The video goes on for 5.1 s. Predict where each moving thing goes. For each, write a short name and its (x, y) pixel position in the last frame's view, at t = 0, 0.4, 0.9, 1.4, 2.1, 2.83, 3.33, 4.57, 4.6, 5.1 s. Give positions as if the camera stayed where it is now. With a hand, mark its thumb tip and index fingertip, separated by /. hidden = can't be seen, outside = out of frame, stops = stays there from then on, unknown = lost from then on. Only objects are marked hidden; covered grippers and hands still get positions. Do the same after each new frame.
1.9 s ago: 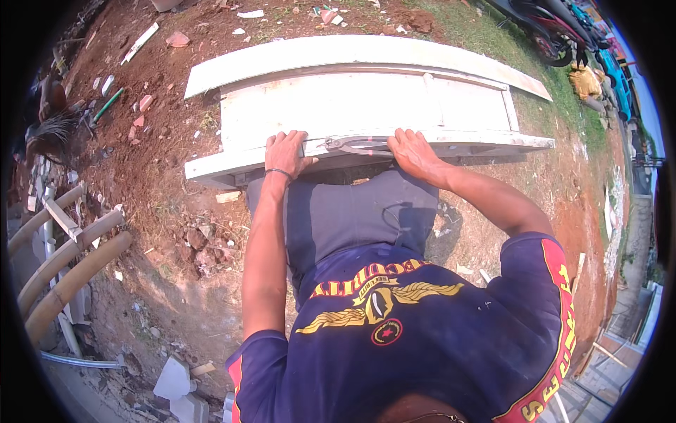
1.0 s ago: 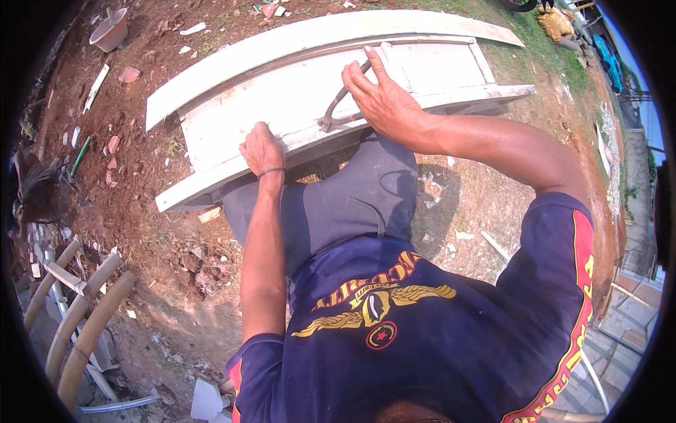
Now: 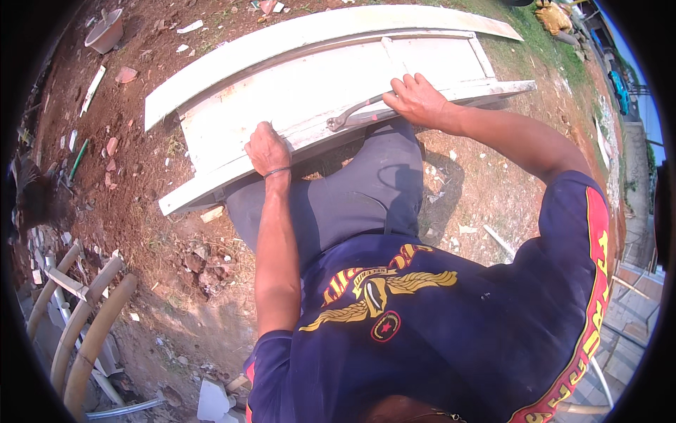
metal pincers: (357, 110) (345, 111) (364, 124) (342, 134) (302, 131) (313, 109) (315, 114) (292, 149) (293, 152) (216, 166)
long white wooden panel with frame: (346, 127) (342, 128) (339, 126) (335, 127) (328, 132) (328, 132) (322, 136) (324, 115) (321, 123) (321, 123)
left hand: (271, 131)/(271, 130) (271, 129)/(272, 127) (269, 126)/(268, 126) (269, 120)/(269, 117) (270, 114)/(272, 118) (109, 140)/(111, 142) (231, 165)/(251, 174) (191, 179)/(195, 192) (187, 188)/(191, 200) (156, 236)/(164, 239)
right hand: (396, 102)/(394, 96) (377, 108)/(374, 89) (406, 127)/(403, 121) (383, 158)/(380, 149) (348, 142)/(347, 137) (339, 134)/(336, 116) (347, 145)/(337, 120) (324, 147)/(319, 144) (324, 151)/(320, 150) (228, 177)/(218, 156)

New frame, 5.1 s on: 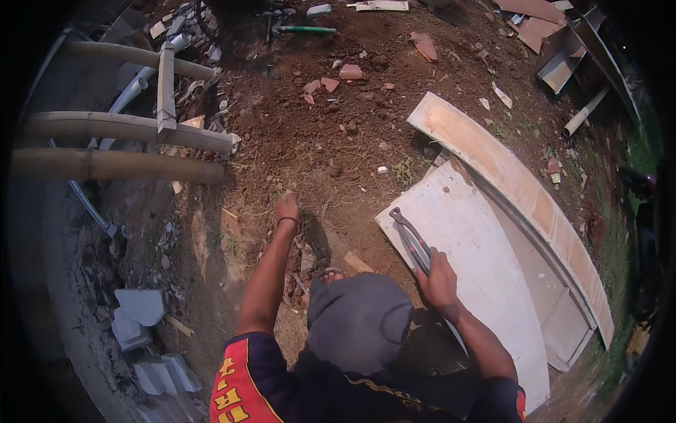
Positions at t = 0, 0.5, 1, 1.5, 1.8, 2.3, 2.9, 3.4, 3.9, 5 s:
metal pincers: (412, 239) (362, 154) stops
green-handled claw hammer: (303, 29) (303, 29) (298, 34) (442, 180) (485, 328) (419, 366) (413, 369) (413, 369) (418, 362) (439, 356)
long white wooden panel with frame: (481, 275) (481, 275) (481, 275) (481, 275) (481, 275) (486, 291) (485, 321) (517, 273) (497, 280) (497, 280)
left hand: (289, 192)/(290, 201) (281, 117)/(279, 121) (282, 121)/(279, 126) (268, 110)/(268, 116) (305, 161)/(306, 162) (381, 197)/(379, 200) (358, 210)/(357, 213) (398, 193)/(397, 205) (393, 251)/(385, 261) (472, 289)/(469, 285)
right hand: (418, 272)/(434, 249) (345, 91)/(352, 77) (308, 39)/(314, 41) (431, 203)/(436, 200) (470, 341)/(471, 343) (403, 367)/(403, 369) (488, 369)/(486, 366) (528, 314)/(516, 318) (406, 361)/(418, 366) (423, 358)/(430, 356)

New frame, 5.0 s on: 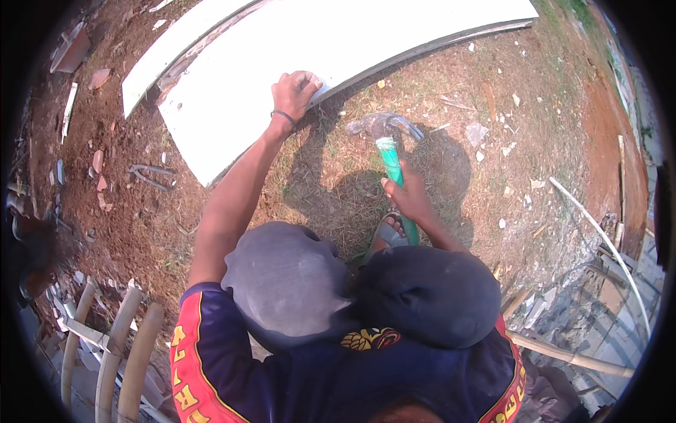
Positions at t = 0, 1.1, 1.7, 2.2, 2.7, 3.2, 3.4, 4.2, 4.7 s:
green-handled claw hammer: (390, 159) (354, 105) (393, 123) (348, 114) (369, 122) (420, 169) (418, 173) (421, 170) (423, 168)
long white wooden panel with frame: (312, 48) (312, 48) (312, 48) (312, 48) (312, 48) (358, 22) (358, 21) (394, 10) (442, 37)
left hand: (321, 84)/(314, 86) (315, 91)/(310, 90) (264, 103)/(263, 94) (263, 104)/(263, 98) (261, 101)/(262, 94) (218, 146)/(236, 159) (206, 147)/(223, 156) (185, 157)/(200, 168) (106, 248)/(129, 258)
right hand: (387, 180)/(391, 168) (359, 133)/(368, 115) (364, 131)/(370, 115) (355, 133)/(360, 113) (359, 118)/(366, 103) (404, 170)/(408, 174) (407, 177)/(412, 181) outside/(413, 5) (396, 28)/(383, 14)

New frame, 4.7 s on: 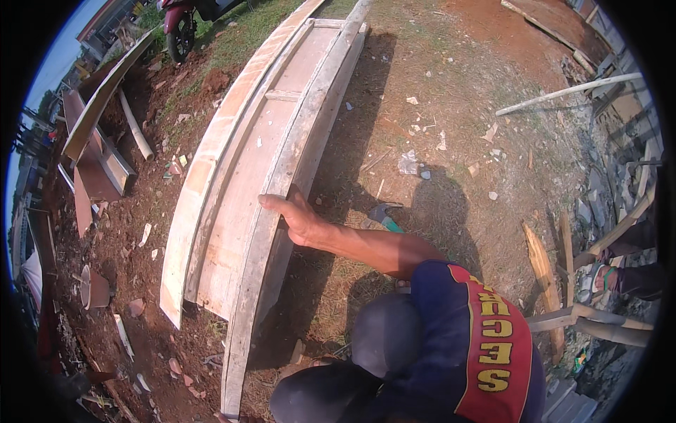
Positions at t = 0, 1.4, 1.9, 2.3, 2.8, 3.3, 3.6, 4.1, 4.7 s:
metal pincers: (211, 361) (211, 361) (211, 361) (218, 364) (82, 343) (291, 194) (280, 193) (252, 191) (276, 195)
long white wooden panel with frame: (285, 174) (254, 318) (252, 349) (255, 356) (246, 311) (275, 261) stops
left hand: (211, 414)/(232, 415) (274, 370)/(248, 370) (275, 363)/(250, 362) (270, 359)/(245, 358) (255, 358)/(237, 358) (284, 305)/(258, 305) (275, 301)/(252, 302) (274, 301)/(251, 301) (276, 307)/(254, 305)
right hand: (262, 198)/(256, 186) (297, 294)/(305, 289) (233, 356)/(235, 346) (230, 355)/(233, 346) (129, 334)/(143, 327) (328, 178)/(321, 173) (309, 185)/(295, 168) (300, 202)/(271, 189) (315, 140)/(305, 132)

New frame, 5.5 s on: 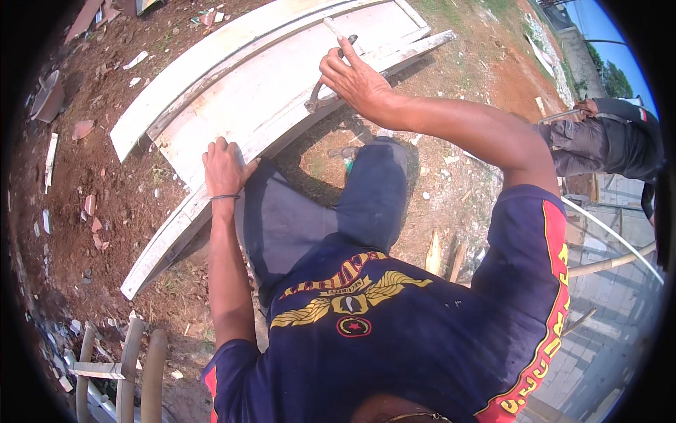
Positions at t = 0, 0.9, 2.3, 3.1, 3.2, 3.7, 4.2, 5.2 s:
metal pincers: (322, 87) (339, 91) (352, 106) (406, 136) (404, 138) (409, 134) (314, 113) (274, 116)
long white wooden panel with frame: (280, 129) (260, 132) (317, 106) (383, 92) (383, 95) (383, 133) (254, 199) (215, 198)
left hand: (253, 162)/(235, 155) (258, 168)/(240, 158) (313, 109)/(310, 106) (297, 112)/(273, 107) (292, 131)/(267, 117) (241, 172)/(226, 159) (204, 211)/(186, 197) (203, 214)/(187, 205)
right hand: (353, 88)/(335, 67) (375, 70)/(367, 64) (376, 102)/(375, 97) (408, 172)/(414, 161) (404, 175)/(410, 164) (420, 159)/(424, 150) (351, 106)/(347, 87) (314, 108)/(304, 88)

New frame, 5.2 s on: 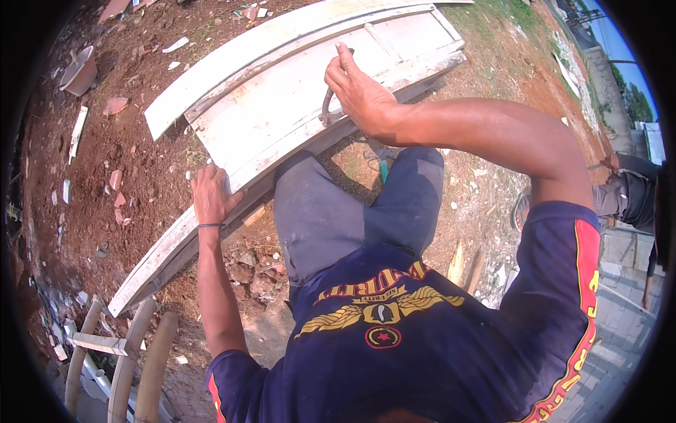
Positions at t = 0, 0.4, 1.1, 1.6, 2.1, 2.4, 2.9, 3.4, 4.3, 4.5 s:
metal pincers: (330, 100) (330, 100) (334, 108) (334, 57) (339, 57) (333, 56) (333, 55) (333, 56) (350, 92) (342, 95)
long white wooden panel with frame: (287, 153) (293, 145) (379, 104) (570, 145) (547, 125) (547, 125) (547, 125) (547, 125) (407, 95) (409, 90)
left hand: (239, 194)/(224, 182) (238, 190)/(224, 179) (74, 206)/(83, 195) (230, 148)/(242, 159) (138, 130)/(148, 133) unknown
right hand: (364, 99)/(356, 80) (363, 97)/(348, 78) (342, 91)/(341, 80) (332, 89)/(329, 80) (338, 92)/(334, 85) (331, 93)/(329, 80) (333, 93)/(330, 83) (332, 103)/(330, 81) (370, 85)/(372, 80) (357, 91)/(362, 80)

